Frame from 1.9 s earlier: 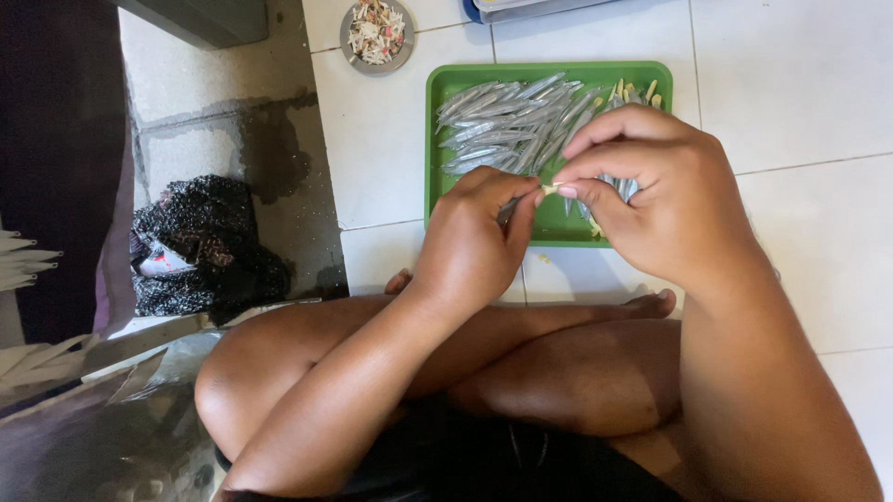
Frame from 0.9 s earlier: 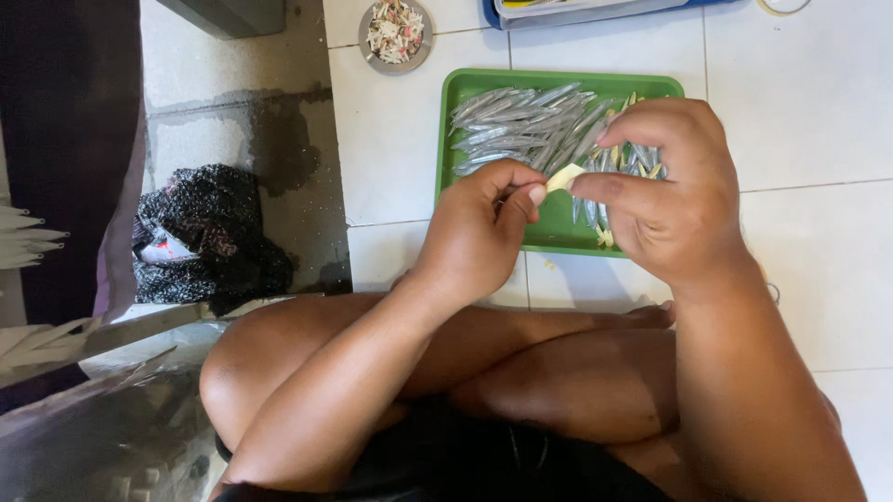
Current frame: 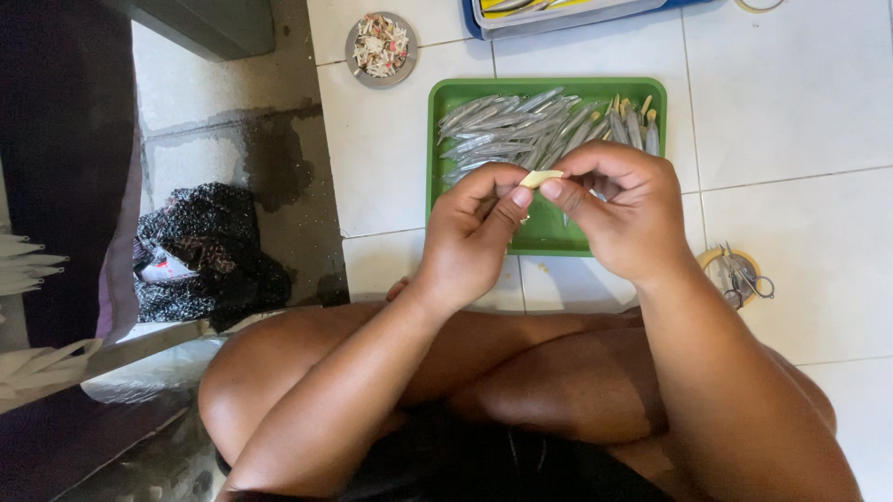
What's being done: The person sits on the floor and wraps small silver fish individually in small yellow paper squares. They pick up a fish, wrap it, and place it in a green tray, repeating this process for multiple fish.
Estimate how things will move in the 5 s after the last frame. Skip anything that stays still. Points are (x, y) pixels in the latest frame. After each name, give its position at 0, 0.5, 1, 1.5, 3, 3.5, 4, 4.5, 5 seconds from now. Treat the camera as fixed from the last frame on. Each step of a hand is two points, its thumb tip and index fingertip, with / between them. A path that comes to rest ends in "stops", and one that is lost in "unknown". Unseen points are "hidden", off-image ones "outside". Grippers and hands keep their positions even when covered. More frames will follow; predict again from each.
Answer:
silver fish-shaped lure: hidden hidden hidden (500, 220) (517, 248) (518, 248) (531, 219) (573, 181) hidden
small yellow tape piece: (541, 179) (539, 185) (538, 195) (537, 190) (532, 216) (532, 217) (563, 213) hidden hidden
left hand: (523, 187)/(533, 182) (524, 192)/(543, 222) (533, 201)/(538, 220) (517, 208)/(525, 207) (520, 197)/(539, 237) (520, 199)/(538, 229) (555, 234)/(542, 197) (509, 197)/(500, 152) (469, 176)/(461, 156)
right hand: (544, 182)/(554, 184) (532, 178)/(543, 190) (534, 186)/(548, 191) (535, 193)/(548, 191) (537, 205)/(545, 197) (535, 201)/(536, 207) (549, 233)/(550, 216) (593, 210)/(594, 204) (596, 224)/(608, 223)

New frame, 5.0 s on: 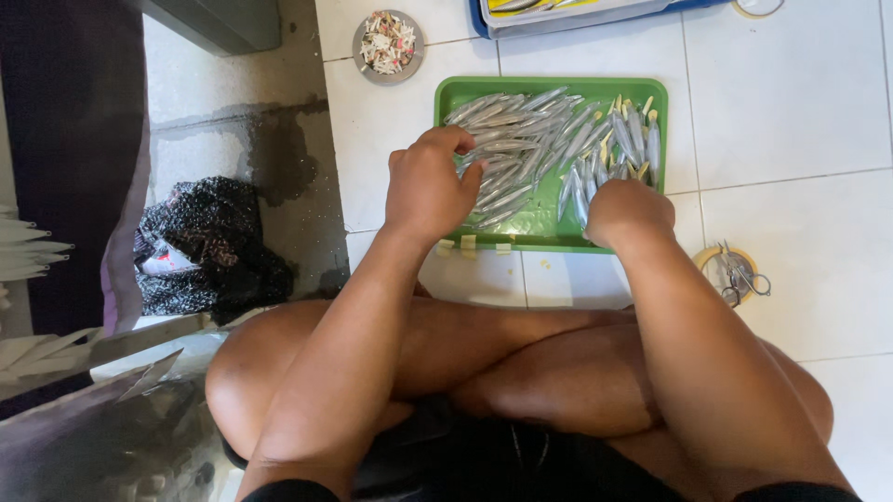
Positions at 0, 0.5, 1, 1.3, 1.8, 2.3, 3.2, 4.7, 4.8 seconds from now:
silver fish-shaped lure: hidden hidden hidden hidden hidden hidden (520, 167) (544, 160) (546, 161)
small yellow tape piece: (467, 243) (467, 243) (467, 243) (476, 241) (489, 238) (525, 188) (560, 157) stops
left hand: (478, 168)/(471, 148) (461, 229)/(464, 233) (461, 229)/(464, 238) (458, 235)/(458, 242) (481, 227)/(483, 234) (485, 207)/(488, 208) (537, 178)/(536, 162) (540, 167)/(542, 165) (539, 164)/(550, 167)
right hand: (601, 218)/(612, 218) (529, 239)/(529, 224) (524, 238)/(525, 224) (501, 250)/(499, 240) (496, 236)/(487, 223) (537, 191)/(528, 188) (563, 153)/(556, 162) (563, 150)/(571, 154) (561, 150)/(570, 154)

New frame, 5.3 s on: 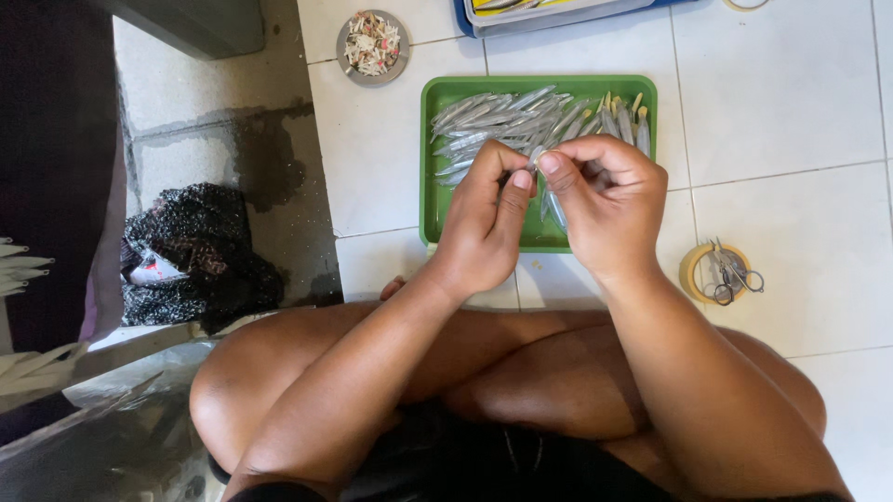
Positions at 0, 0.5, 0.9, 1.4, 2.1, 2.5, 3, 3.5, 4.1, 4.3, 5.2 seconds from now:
silver fish-shaped lure: (533, 159) (531, 157) (530, 156) (523, 168) (513, 186) (520, 186) (522, 188) (519, 189) (518, 186) (523, 182) (519, 198)
left hand: (517, 168)/(530, 177) (516, 166)/(526, 173) (515, 168)/(525, 177) (515, 164)/(525, 186) (502, 155)/(516, 182) (510, 168)/(517, 171) (504, 172)/(523, 179) (493, 176)/(524, 181) (486, 170)/(509, 180) (529, 187)/(521, 180) (522, 171)/(523, 184)
right hand: (545, 151)/(551, 160) (544, 149)/(549, 158) (542, 151)/(547, 161) (538, 154)/(544, 169) (517, 175)/(527, 164) (529, 171)/(532, 169) (539, 174)/(543, 177) (519, 175)/(526, 179) (517, 183)/(527, 181) (531, 179)/(541, 179) (548, 178)/(553, 171)

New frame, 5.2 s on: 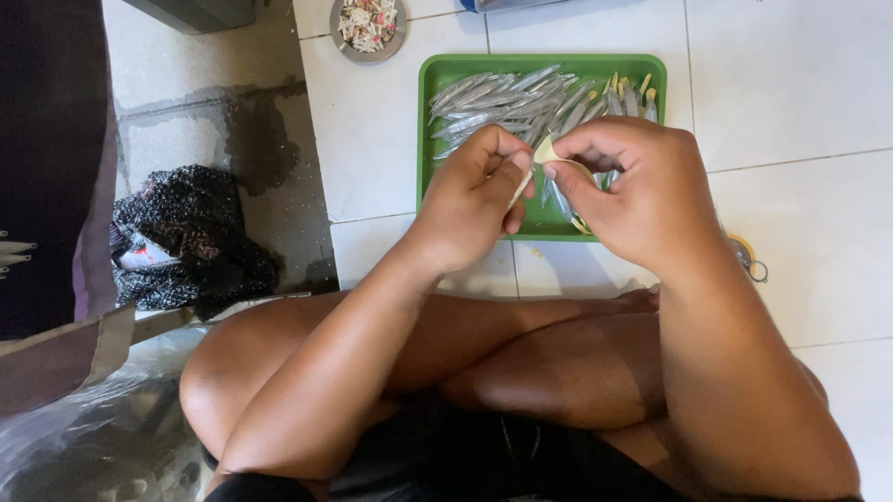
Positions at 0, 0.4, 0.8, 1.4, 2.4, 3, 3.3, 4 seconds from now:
silver fish-shaped lure: (520, 185) (509, 173) (498, 195) (538, 219) (487, 171) (490, 151) (499, 154) (508, 200)
small yellow tape piece: (546, 151) (565, 132) (554, 144) (552, 162) (550, 151) (557, 151) stops
left hand: (524, 157)/(525, 170) (508, 205)/(543, 113) (513, 242)/(545, 164) (533, 194)/(542, 180) (513, 173)/(526, 150) (513, 164)/(522, 167) (515, 168)/(527, 173) (522, 174)/(536, 153)
right hand: (552, 164)/(557, 157) (563, 144)/(570, 145) (547, 159)/(559, 161) (543, 174)/(548, 169) (547, 175)/(545, 165) (551, 170)/(555, 157) (547, 169)/(552, 164) (561, 172)/(555, 169)

